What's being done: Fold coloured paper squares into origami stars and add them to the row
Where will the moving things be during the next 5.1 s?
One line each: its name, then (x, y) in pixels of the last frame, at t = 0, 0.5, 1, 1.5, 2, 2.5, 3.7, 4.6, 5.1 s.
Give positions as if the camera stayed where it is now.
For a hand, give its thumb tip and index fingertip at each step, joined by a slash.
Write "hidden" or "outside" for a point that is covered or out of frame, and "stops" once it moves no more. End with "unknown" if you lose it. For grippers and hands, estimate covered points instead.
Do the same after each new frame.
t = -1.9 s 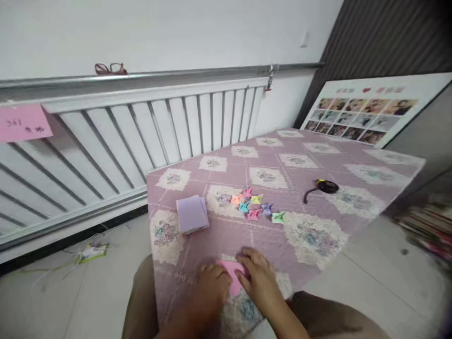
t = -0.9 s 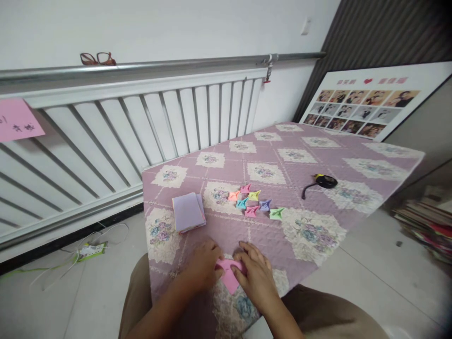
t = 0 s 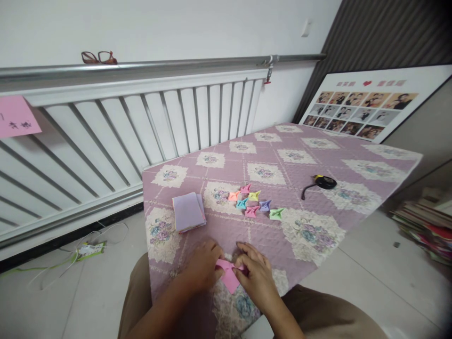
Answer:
left hand: (219, 269)/(222, 261) (219, 270)/(224, 262) (220, 270)/(224, 267) (220, 270)/(219, 270) (219, 269)/(219, 268) (218, 270)/(218, 272) (220, 284)/(229, 269) (209, 284)/(216, 269) (217, 285)/(215, 271)
right hand: (238, 269)/(236, 268) (240, 270)/(237, 271) (238, 270)/(237, 269) (239, 270)/(236, 269) (245, 268)/(242, 268) (245, 271)/(240, 271) (252, 289)/(243, 279) (237, 294)/(230, 272) (243, 293)/(236, 269)

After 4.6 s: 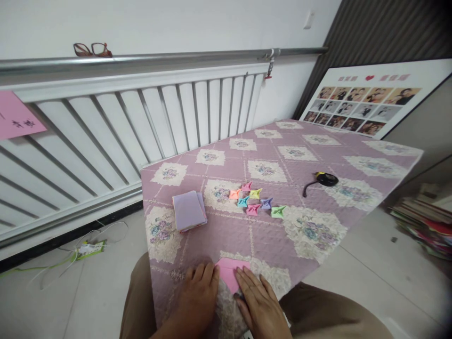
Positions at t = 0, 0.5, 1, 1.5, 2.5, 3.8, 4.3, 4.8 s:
left hand: (212, 284)/(219, 268) (220, 284)/(217, 271) (222, 278)/(215, 271) (216, 268)/(215, 270) unknown
right hand: (240, 294)/(232, 272) (246, 293)/(238, 269) (243, 288)/(237, 268) (248, 274)/(240, 267) (245, 270)/(245, 280) (241, 285)/(234, 269) (240, 282)/(235, 270) (244, 275)/(241, 275)

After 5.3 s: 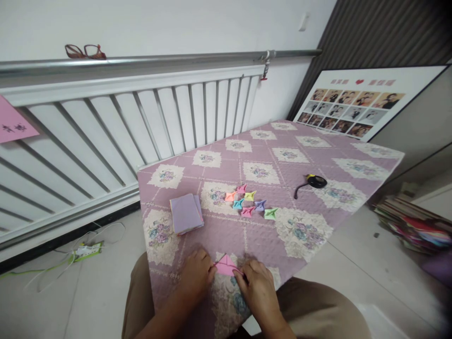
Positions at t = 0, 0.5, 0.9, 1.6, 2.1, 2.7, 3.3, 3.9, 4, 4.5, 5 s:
pink origami paper: (225, 266) (225, 266) (227, 267) (228, 264) (226, 266) (226, 267) (225, 267) (218, 266) (217, 267) stops
left hand: (213, 266)/(211, 269) (212, 265)/(211, 268) (214, 267)/(217, 265) (219, 277)/(222, 272) (205, 276)/(216, 272) (210, 273)/(216, 267) (210, 266)/(214, 270) (211, 266)/(214, 270) (210, 266)/(214, 270) (208, 269)/(212, 269) (211, 270)/(215, 269)
right hand: (237, 269)/(241, 277) (236, 266)/(242, 277) (239, 268)/(242, 273) (239, 291)/(225, 276) (247, 293)/(233, 279) (245, 289)/(233, 281) (245, 289)/(233, 282) (225, 266)/(217, 265) (223, 265)/(217, 264) (221, 263)/(220, 269) (222, 266)/(218, 269)

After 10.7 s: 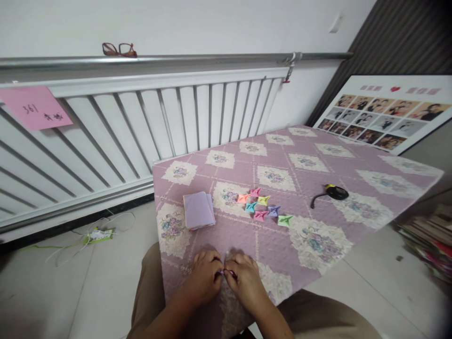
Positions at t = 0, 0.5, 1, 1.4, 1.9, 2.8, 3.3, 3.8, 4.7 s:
pink origami paper: (225, 272) (225, 269) (226, 268) (224, 267) (224, 269) (237, 271) (238, 270) stops
left hand: (217, 276)/(224, 273) (217, 274)/(223, 273) (218, 276)/(226, 271) (218, 276)/(225, 274) (218, 276)/(223, 274) (218, 277)/(225, 275) (227, 270)/(225, 272) (231, 270)/(233, 268) (233, 278)/(241, 265)
right hand: (228, 270)/(227, 274) (228, 265)/(229, 272) (227, 265)/(230, 271) (227, 263)/(232, 272) (229, 260)/(233, 268) (259, 272)/(255, 272) (251, 275)/(252, 273) (253, 273)/(255, 279) (254, 272)/(255, 280)

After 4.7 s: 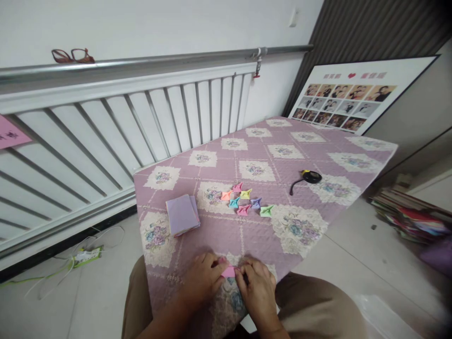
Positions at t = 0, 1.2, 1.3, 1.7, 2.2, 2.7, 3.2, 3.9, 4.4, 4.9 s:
left hand: (220, 277)/(227, 262) (210, 272)/(214, 271) (212, 272)/(214, 273) (212, 269)/(213, 274) (211, 269)/(211, 273) (209, 269)/(209, 271) (212, 275)/(217, 274) (208, 284)/(217, 275) (207, 286)/(216, 276) (222, 267)/(220, 261)
right hand: (238, 267)/(241, 274) (231, 283)/(223, 273) (231, 283)/(223, 274) (230, 283)/(222, 274) (227, 293)/(218, 274) (226, 294)/(216, 275) (225, 294)/(217, 275) (234, 291)/(226, 275) (239, 289)/(232, 276) (235, 272)/(236, 277)

